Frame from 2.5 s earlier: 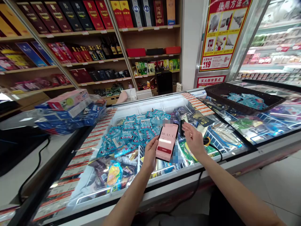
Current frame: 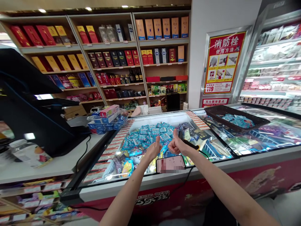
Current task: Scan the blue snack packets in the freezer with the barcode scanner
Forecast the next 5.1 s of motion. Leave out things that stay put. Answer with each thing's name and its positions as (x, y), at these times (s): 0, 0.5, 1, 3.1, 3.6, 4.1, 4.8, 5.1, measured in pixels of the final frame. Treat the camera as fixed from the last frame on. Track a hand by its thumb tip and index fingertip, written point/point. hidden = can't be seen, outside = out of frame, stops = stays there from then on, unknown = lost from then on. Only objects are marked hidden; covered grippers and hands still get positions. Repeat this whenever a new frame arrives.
black corded barcode scanner: (187, 143) (187, 143) (187, 143) hidden (167, 126) (154, 120) (156, 122) (158, 124)
blue snack packet: hidden hidden hidden hidden hidden (165, 136) (168, 133) (175, 130)
right hand: (175, 132)/(175, 149) (177, 131)/(177, 143) (185, 147)/(188, 142) unknown

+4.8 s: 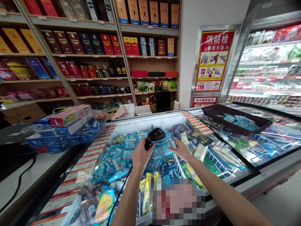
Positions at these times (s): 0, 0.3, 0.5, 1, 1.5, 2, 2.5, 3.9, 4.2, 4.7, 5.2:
black corded barcode scanner: (154, 137) (157, 139) (159, 140) (168, 139) (165, 145) (165, 145) (165, 145) (164, 142) stops
blue snack packet: (169, 146) (179, 142) (177, 140) (183, 138) (181, 137) (181, 137) (180, 137) hidden (186, 139) stops
left hand: (153, 144)/(149, 140) (155, 146)/(151, 140) (157, 148)/(156, 143) (166, 148)/(164, 143) (161, 152)/(161, 148) (162, 152)/(161, 147) (162, 153)/(161, 149) (160, 149)/(160, 144) stops
right hand: (169, 147)/(173, 145) (180, 141)/(179, 139) (179, 141)/(178, 138) (184, 137)/(185, 132) (182, 139)/(182, 136) stops

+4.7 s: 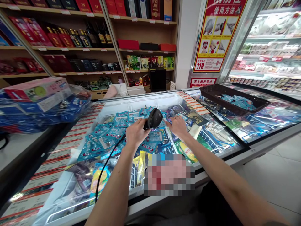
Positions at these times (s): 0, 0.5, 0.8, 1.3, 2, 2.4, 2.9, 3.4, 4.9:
blue snack packet: (164, 123) (167, 118) (168, 116) (168, 117) (167, 117) (167, 117) (167, 117) (168, 117) (181, 116)
right hand: (165, 122)/(169, 120) (164, 122)/(170, 115) (170, 118)/(171, 117) (170, 119)/(173, 119) (170, 119)/(172, 119) (169, 119)/(173, 120) (170, 119)/(172, 120) (171, 119)/(173, 118) (178, 120)/(181, 116)

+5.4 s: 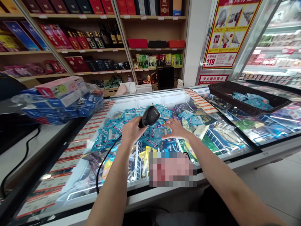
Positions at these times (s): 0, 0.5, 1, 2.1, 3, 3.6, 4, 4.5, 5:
black corded barcode scanner: (150, 117) (151, 119) (154, 121) (158, 122) (155, 120) (153, 120) (151, 119) (145, 115) (148, 116)
blue snack packet: (161, 132) (168, 122) (173, 114) (171, 117) (182, 114) (184, 116) (185, 114) (189, 115) (189, 115)
blue snack packet: hidden (157, 137) (157, 137) (157, 137) (157, 137) (157, 137) (157, 137) (157, 137) (163, 127)
left hand: (147, 125)/(144, 121) (147, 128)/(146, 123) (150, 128)/(149, 123) (153, 130)/(152, 125) (151, 128)/(149, 123) (150, 128)/(147, 124) (148, 127)/(145, 123) (145, 124)/(140, 121) (147, 124)/(143, 122)
right hand: (163, 139)/(162, 126) (169, 128)/(170, 116) (176, 115)/(177, 111) (175, 116)/(175, 113) (189, 114)/(190, 109) (180, 120)/(183, 116) (181, 118)/(181, 115) (162, 142)/(161, 129) (167, 131)/(168, 123)

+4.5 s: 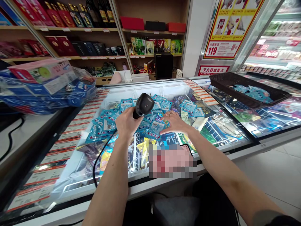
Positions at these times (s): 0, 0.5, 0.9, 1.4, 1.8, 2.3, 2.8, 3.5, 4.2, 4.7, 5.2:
black corded barcode scanner: (143, 105) (146, 107) (154, 111) (157, 113) (157, 113) (157, 113) (157, 113) (157, 113) (152, 110) (152, 110) (154, 112)
blue snack packet: (156, 129) (163, 118) (173, 107) (173, 106) (174, 106) (174, 106) (184, 106) (190, 105) (194, 106) stops
blue snack packet: hidden hidden hidden hidden hidden hidden (167, 104) (167, 104) (167, 104) (169, 111) (171, 113)
left hand: (143, 115)/(138, 112) (146, 115)/(141, 113) (151, 119)/(148, 115) (153, 121)/(151, 115) (154, 121)/(151, 117) (154, 121)/(151, 117) (154, 121)/(151, 116) (153, 121)/(151, 116) (149, 119)/(146, 114) (149, 119)/(146, 114) (151, 120)/(147, 116)
right hand: (161, 134)/(161, 121) (167, 122)/(168, 115) (176, 109)/(178, 104) (176, 107)/(177, 104) (176, 107)/(177, 104) (176, 108)/(177, 104) (189, 105)/(190, 100) (184, 112)/(189, 106) (175, 112)/(170, 106) (172, 113)/(168, 112) (170, 118)/(174, 107)

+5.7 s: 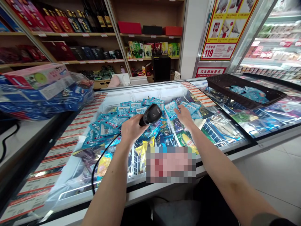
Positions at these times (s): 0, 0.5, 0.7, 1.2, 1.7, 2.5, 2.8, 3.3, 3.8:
black corded barcode scanner: (151, 115) (153, 115) (153, 116) (154, 116) (154, 115) (153, 116) (151, 115) (145, 111) (143, 110)
blue snack packet: (171, 110) (172, 108) (172, 109) (172, 109) (178, 107) (185, 107) stops
left hand: (148, 123)/(145, 119) (150, 124)/(147, 120) (150, 124)/(147, 119) (151, 125)/(148, 120) (150, 124)/(147, 120) (150, 124)/(147, 120) (148, 123)/(145, 119) (144, 119)/(139, 116) (142, 119)/(138, 115)
right hand: (175, 110)/(177, 108) (176, 110)/(177, 107) (175, 110)/(176, 107) (175, 111)/(176, 108) (181, 109)/(183, 104) (185, 113)/(188, 107) (188, 110)/(189, 105) (170, 114)/(170, 107) (160, 109)/(165, 106)

